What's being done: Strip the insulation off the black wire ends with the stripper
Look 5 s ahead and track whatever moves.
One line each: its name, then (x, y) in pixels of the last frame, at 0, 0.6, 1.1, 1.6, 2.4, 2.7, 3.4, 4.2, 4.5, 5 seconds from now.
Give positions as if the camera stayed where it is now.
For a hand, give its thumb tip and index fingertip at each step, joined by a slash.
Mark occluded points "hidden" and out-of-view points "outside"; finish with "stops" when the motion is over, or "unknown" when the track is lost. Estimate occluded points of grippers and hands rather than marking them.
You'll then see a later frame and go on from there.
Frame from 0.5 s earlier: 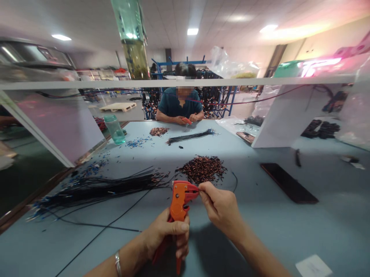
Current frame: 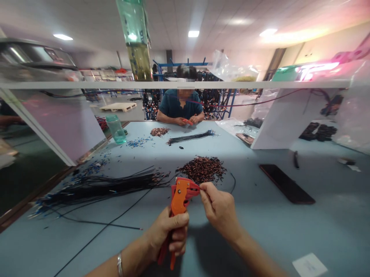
orange and red wire stripper: (179, 204) (165, 191) (167, 194) (191, 215) (192, 215) (191, 214) (190, 210) (159, 186) (174, 199) (179, 205)
thin black wire: (235, 182) (237, 181) (234, 182) (229, 186) (228, 186) (227, 186) (225, 187) (231, 181) stops
left hand: (190, 217)/(181, 227) (175, 195)/(175, 197) (182, 207)/(179, 206) (181, 213)/(183, 209) (179, 215)/(182, 211) (179, 212)/(182, 211) (182, 212)/(179, 217) (174, 196)/(171, 197) (180, 216)/(180, 215) (184, 231)/(184, 228)
right hand: (203, 190)/(198, 192) (204, 187)/(200, 190) (196, 194)/(195, 200) (188, 206)/(194, 209) (188, 213)/(192, 217) (189, 212)/(193, 216) (185, 216)/(192, 218) (199, 194)/(196, 195) (201, 190)/(197, 193) (202, 191)/(198, 195)

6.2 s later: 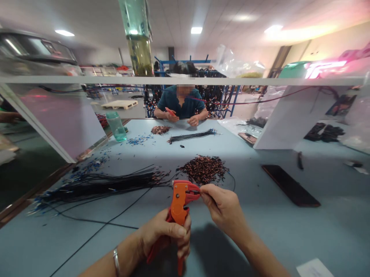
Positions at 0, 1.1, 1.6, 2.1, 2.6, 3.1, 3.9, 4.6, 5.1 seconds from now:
orange and red wire stripper: (179, 208) (180, 206) (180, 204) (171, 196) (176, 200) (194, 219) (194, 218) (192, 216) (190, 212)
thin black wire: (235, 182) (233, 182) (234, 182) (236, 182) (233, 187) (230, 190) (227, 188) stops
left hand: (185, 237)/(182, 233) (191, 226)/(182, 231) (189, 219)/(180, 225) (182, 211)/(183, 208) (187, 218)/(182, 216) (190, 223)/(186, 221) (189, 221)/(187, 219) (186, 218)/(181, 222) (184, 219)/(189, 199)
right hand: (204, 192)/(199, 199) (204, 192)/(201, 198) (204, 191)/(201, 196) (202, 191)/(198, 192) (194, 197)/(194, 203) (193, 212)/(197, 214) (196, 216)/(200, 219) (196, 218)/(194, 222) (193, 217)/(191, 220)

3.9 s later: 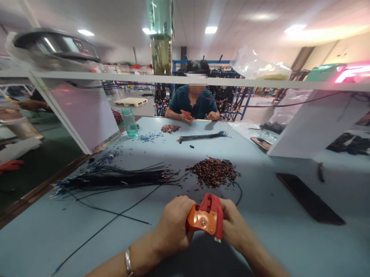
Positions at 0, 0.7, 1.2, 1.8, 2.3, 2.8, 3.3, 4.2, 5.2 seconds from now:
orange and red wire stripper: (203, 219) (202, 216) (201, 212) (187, 199) (190, 206) (190, 207) (189, 207) (190, 207) (183, 196)
thin black wire: (241, 192) (238, 193) (239, 193) (240, 187) (248, 189) stops
left hand: (199, 221)/(197, 219) (195, 218)/(191, 222) (194, 218)/(199, 199) (195, 221)/(200, 213) (196, 235)/(204, 227) (197, 236)/(200, 232) (198, 232)/(193, 234) (203, 230)/(202, 229) (194, 211)/(197, 206)
right hand: (207, 217)/(211, 220) (206, 219)/(205, 223) (204, 217)/(202, 220) (212, 195)/(208, 197) (216, 194)/(210, 195) (216, 196)/(209, 199) (217, 195)/(210, 199) (216, 194)/(210, 198) (217, 190)/(212, 191)

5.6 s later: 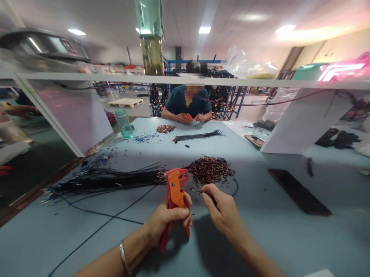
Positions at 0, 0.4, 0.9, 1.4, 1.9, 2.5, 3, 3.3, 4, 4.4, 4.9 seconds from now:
orange and red wire stripper: (176, 195) (189, 207) (197, 216) (197, 214) (196, 214) (193, 207) (197, 209) (198, 209) (200, 209) (198, 206) (172, 191)
thin black wire: (237, 186) (235, 188) (229, 189) (227, 190) (225, 190) (224, 193) (223, 193) (219, 191) (217, 190) (218, 189) (225, 188)
left hand: (190, 212)/(191, 204) (190, 214)/(190, 210) (192, 217)/(193, 210) (192, 216)/(190, 213) (189, 217)/(192, 215) (191, 216)/(196, 207) (194, 222)/(187, 183) (193, 225)/(186, 182) (193, 225)/(191, 185) (189, 225)/(191, 183) (185, 203)/(183, 190)
right hand: (205, 193)/(202, 198) (199, 197)/(201, 206) (195, 211)/(202, 215) (194, 212)/(199, 218) (195, 215)/(199, 221) (194, 221)/(188, 213) (180, 226)/(187, 227) (181, 225)/(189, 230) (183, 227)/(190, 228) (182, 225)/(187, 222) (199, 196)/(196, 201)

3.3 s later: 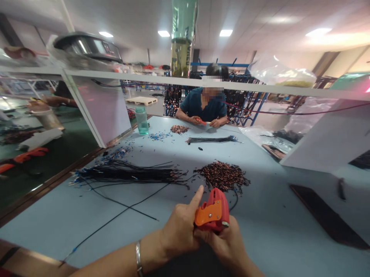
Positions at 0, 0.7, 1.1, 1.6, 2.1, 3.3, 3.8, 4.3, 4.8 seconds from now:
orange and red wire stripper: (212, 212) (213, 213) (211, 209) (187, 191) (198, 204) (199, 190) (203, 196) (204, 199) (214, 211)
thin black wire: (237, 199) (234, 197) (235, 196) (243, 196) (245, 197) (248, 192) (267, 201) (268, 202) (252, 196)
left hand: (206, 228)/(202, 184) (204, 228)/(205, 187) (201, 228)/(206, 185) (199, 205)/(197, 191) (204, 226)/(214, 218) (201, 220)/(212, 207) (209, 228)/(214, 211) (211, 229)/(213, 212) (195, 211)/(205, 191)
right hand: (196, 226)/(203, 232) (196, 228)/(202, 230) (196, 226)/(199, 224) (215, 200)/(210, 204) (203, 213)/(200, 218) (220, 196)/(216, 199) (227, 198)/(223, 204) (225, 199)/(220, 205) (216, 209)/(217, 209)

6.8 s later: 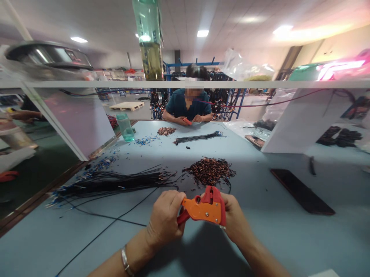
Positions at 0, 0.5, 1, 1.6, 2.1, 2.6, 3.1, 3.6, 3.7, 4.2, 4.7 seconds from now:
orange and red wire stripper: (201, 209) (201, 206) (181, 185) (168, 175) (166, 174) (164, 171) (167, 171) (170, 173) stops
thin black wire: (230, 187) (230, 187) (229, 182) (232, 184) (263, 199) (247, 191) (250, 186) (288, 198) (327, 217) (322, 276) (271, 253)
left hand: (185, 210)/(188, 201) (183, 211)/(185, 212) (187, 206)/(185, 206) (166, 189)/(184, 186) (166, 189)/(182, 182) (166, 187)/(178, 179) (170, 187)/(179, 177) (174, 191)/(183, 183) stops
right hand: (199, 207)/(201, 211) (201, 208)/(198, 207) (207, 193)/(203, 195) (208, 205)/(202, 210) (211, 196)/(209, 198) (200, 202)/(200, 204) (202, 187)/(207, 189) (310, 193)/(289, 184) outside/(354, 207) (309, 210)/(302, 211) (240, 179)/(243, 180)

